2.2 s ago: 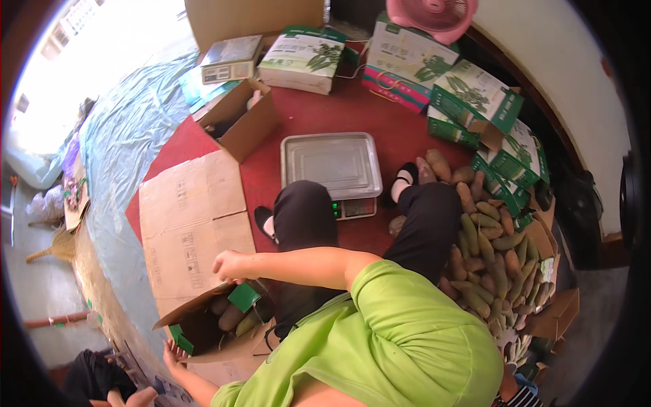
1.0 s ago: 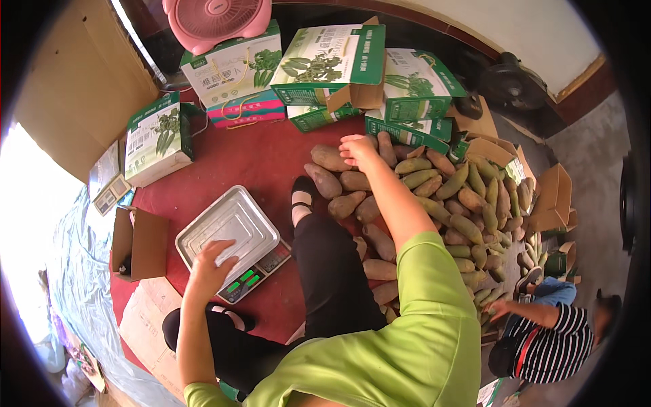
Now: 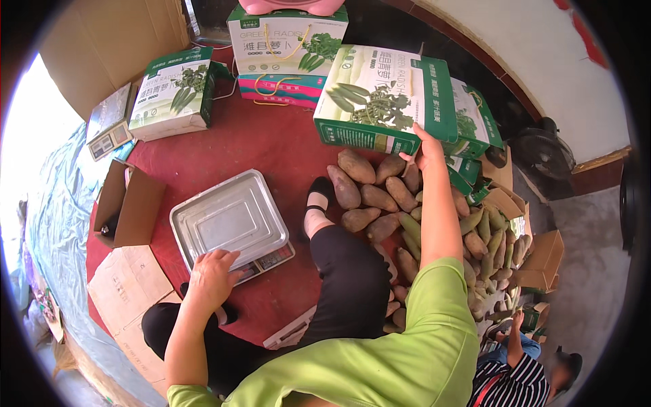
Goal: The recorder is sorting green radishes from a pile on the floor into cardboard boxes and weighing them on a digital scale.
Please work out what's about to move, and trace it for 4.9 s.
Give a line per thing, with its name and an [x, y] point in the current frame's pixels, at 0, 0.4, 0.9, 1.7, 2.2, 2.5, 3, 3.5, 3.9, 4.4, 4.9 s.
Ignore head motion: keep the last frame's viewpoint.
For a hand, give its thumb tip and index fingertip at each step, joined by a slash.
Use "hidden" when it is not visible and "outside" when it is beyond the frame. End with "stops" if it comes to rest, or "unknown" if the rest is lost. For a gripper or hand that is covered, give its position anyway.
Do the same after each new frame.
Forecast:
green and white radish carton with brown side flaps: [384, 100] [360, 122] [174, 184] [190, 215] [201, 212] [206, 207] [200, 208] [201, 212] [195, 227] [196, 232] [189, 239]
brown oblong radish: hidden hidden hidden hidden hidden [411, 320] [408, 319] [405, 318] [405, 308] [360, 200] [222, 228]
left hand: [238, 275]/[236, 253] [216, 263]/[212, 242] [164, 250]/[143, 226] [163, 275]/[158, 267] [155, 268]/[154, 256] [155, 269]/[156, 256] [153, 273]/[155, 257] [156, 276]/[160, 259] [162, 283]/[166, 266] [165, 288]/[170, 275] [166, 290]/[171, 275]
right hand: [415, 123]/[415, 121] [402, 156]/[398, 156] [244, 206]/[241, 198] [289, 200]/[278, 192] [363, 258]/[362, 252] [362, 301]/[361, 298] [395, 300]/[402, 293] [410, 325]/[418, 316] [413, 311]/[420, 304] [386, 217]/[390, 187] [232, 224]/[224, 207]

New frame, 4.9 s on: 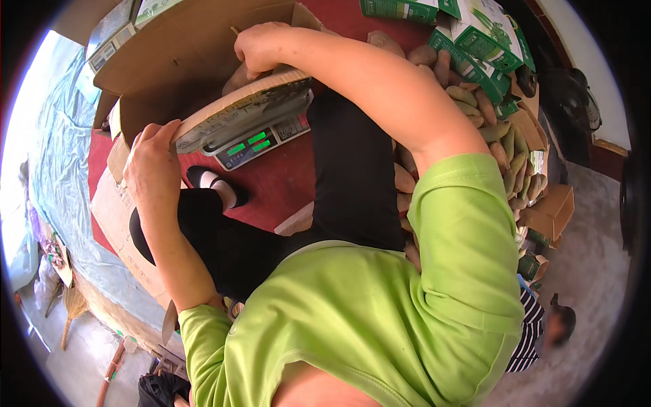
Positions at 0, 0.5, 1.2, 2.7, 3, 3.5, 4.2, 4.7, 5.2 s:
green and white radish carton with brown side flaps: [203, 81] [224, 81] [227, 77] [209, 75] [218, 75] [227, 74] [222, 73] [209, 71] [203, 77]
brown tapered radish: [403, 201] [403, 201] [395, 203] [238, 50] [263, 63] stops
plump tan radish: [403, 179] [403, 179] [403, 179] [403, 179] [403, 179] [403, 179] [397, 174] [413, 107] [184, 42]
right hand: [255, 69]/[246, 55] [394, 62]/[391, 45] [394, 196]/[396, 204] [280, 53]/[244, 21] [267, 42]/[253, 16] [404, 130]/[407, 116] [391, 185]/[394, 162] [417, 122]/[438, 98] [231, 53]/[210, 10]

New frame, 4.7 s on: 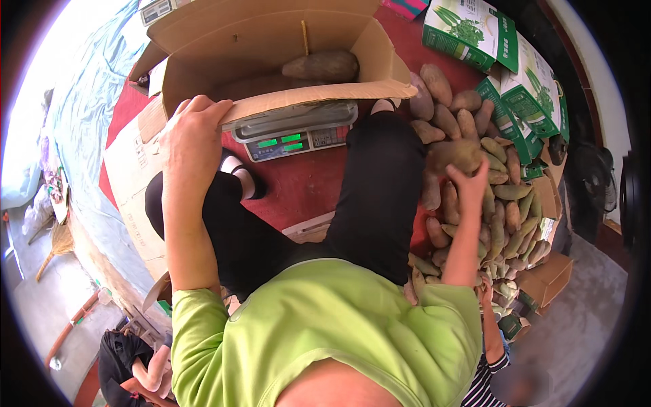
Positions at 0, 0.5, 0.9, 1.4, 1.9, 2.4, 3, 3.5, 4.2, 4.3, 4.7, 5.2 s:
green and white radish carton with brown side flaps: [275, 61] [267, 66] [256, 66] [280, 70] [290, 63] [291, 60] [278, 51] [270, 53] [270, 50] [267, 49] [290, 52] [280, 51]
plump tan radish: [455, 156] [278, 27] hidden hidden hidden hidden hidden hidden hidden hidden hidden hidden
long dusky brown radish: [431, 190] [431, 190] [431, 190] [431, 190] [431, 190] [426, 183] [415, 194] [459, 122] [286, 73] stops
left hand: [216, 119]/[229, 102] [219, 121]/[231, 105] [216, 123]/[230, 109] [214, 117]/[226, 98] [204, 110]/[216, 94] [202, 119]/[218, 96] [212, 119]/[224, 100] [217, 120]/[228, 102] [214, 114]/[224, 98] [216, 114]/[224, 97] [212, 112]/[221, 94] [195, 119]/[208, 96]
right hand: [451, 168]/[476, 150] [305, 51]/outside [259, 100]/[245, 77] [458, 107]/[461, 96] [424, 210]/[439, 200] [414, 199]/[432, 196] [403, 201]/[402, 202] [460, 157]/[469, 132] [295, 37]/[309, 14] [331, 34]/[339, 13] [450, 144]/[453, 139] [477, 186]/[487, 179]

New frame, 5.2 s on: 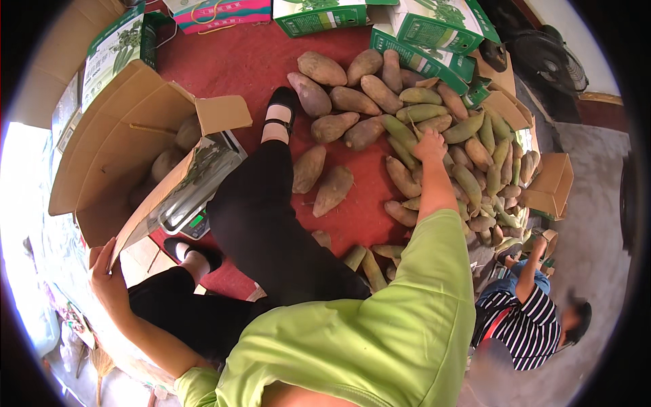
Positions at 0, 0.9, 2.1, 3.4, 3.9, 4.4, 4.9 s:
green and white radish carton with brown side flaps: [137, 163] [129, 170] [130, 174] [132, 171] [125, 180] [119, 191] [123, 182]
long green radish with root tail: [439, 147] [449, 137] [148, 154] stops
smooth green radish: [400, 132] [400, 132] [400, 132] [392, 135] [372, 125] [174, 88] [116, 219]
right hand: [421, 144]/[428, 130] [431, 139]/[441, 130] [335, 124]/[336, 116] [396, 152]/[405, 133] [370, 145]/[379, 127] [194, 125]/[184, 73] [101, 209]/[93, 188]

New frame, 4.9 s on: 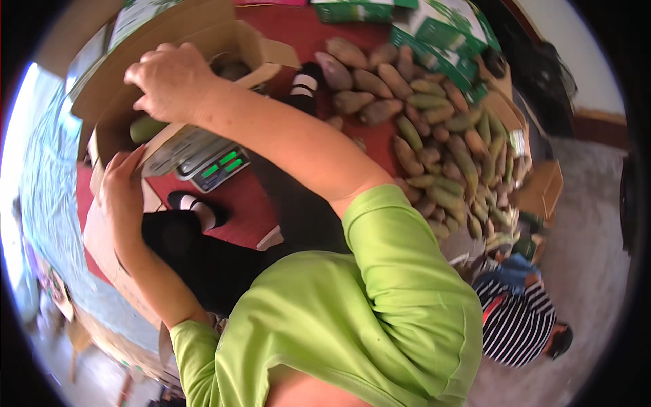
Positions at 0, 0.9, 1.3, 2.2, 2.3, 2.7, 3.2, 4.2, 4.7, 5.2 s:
green and white radish carton with brown side flaps: [168, 92] [181, 91] [185, 109] [177, 116] [174, 120] [175, 127] [176, 125] [137, 108] [129, 111] [83, 197]
curved olive green radish: hidden hidden hidden [423, 113] [418, 100] [391, 135] [388, 159] [388, 131] stops
left hand: [136, 165]/[142, 145] [120, 160]/[124, 144] [125, 156]/[128, 142] [139, 162]/[141, 144] [138, 162]/[139, 144] [134, 164]/[126, 144] [131, 163]/[122, 143] [118, 176]/[112, 166] [127, 178]/[127, 173] [96, 242]/[93, 243]
right hand: [142, 104]/[141, 83] [430, 193]/[435, 177] [433, 196]/[432, 187] [439, 120]/[451, 109] [434, 103]/[446, 91] [402, 130]/[413, 118] [396, 151]/[404, 142] [287, 3]/outside [213, 7]/[217, 1] [88, 61]/[93, 51]

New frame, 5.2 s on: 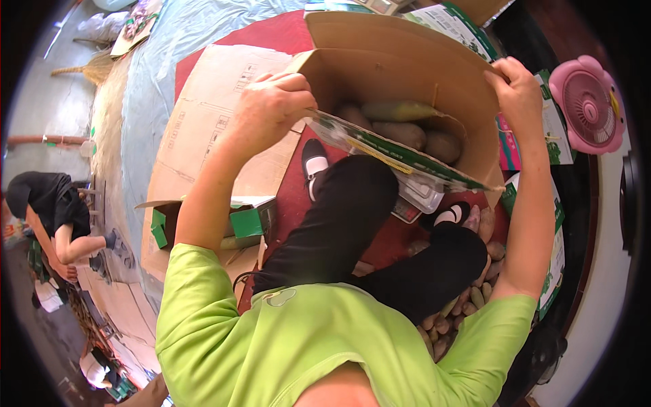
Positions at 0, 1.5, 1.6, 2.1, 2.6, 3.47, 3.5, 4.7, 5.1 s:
green and white radish carton with brown side flaps: [397, 112] [219, 169] [206, 160] stops
green and white radish carton with green side flaps: [542, 271] [542, 271] [542, 271] [542, 271] [542, 271] [540, 271] [541, 273] [548, 191] [456, 132]
left hand: [308, 111]/[305, 107] [279, 155]/[288, 147] [346, 166]/[356, 159] [411, 197]/[418, 191] [398, 187]/[401, 180] [390, 182]/[393, 179] [391, 182]/[394, 179] [414, 155]/[433, 139] [405, 126]/[435, 83]
right hand: [487, 72]/[491, 72] [471, 164]/[472, 161] [477, 189]/[478, 188] [469, 261]/[468, 260] [509, 289]/[511, 289] [523, 291]/[522, 296] [522, 292]/[521, 297] [533, 251]/[545, 251] [484, 207]/[490, 195]

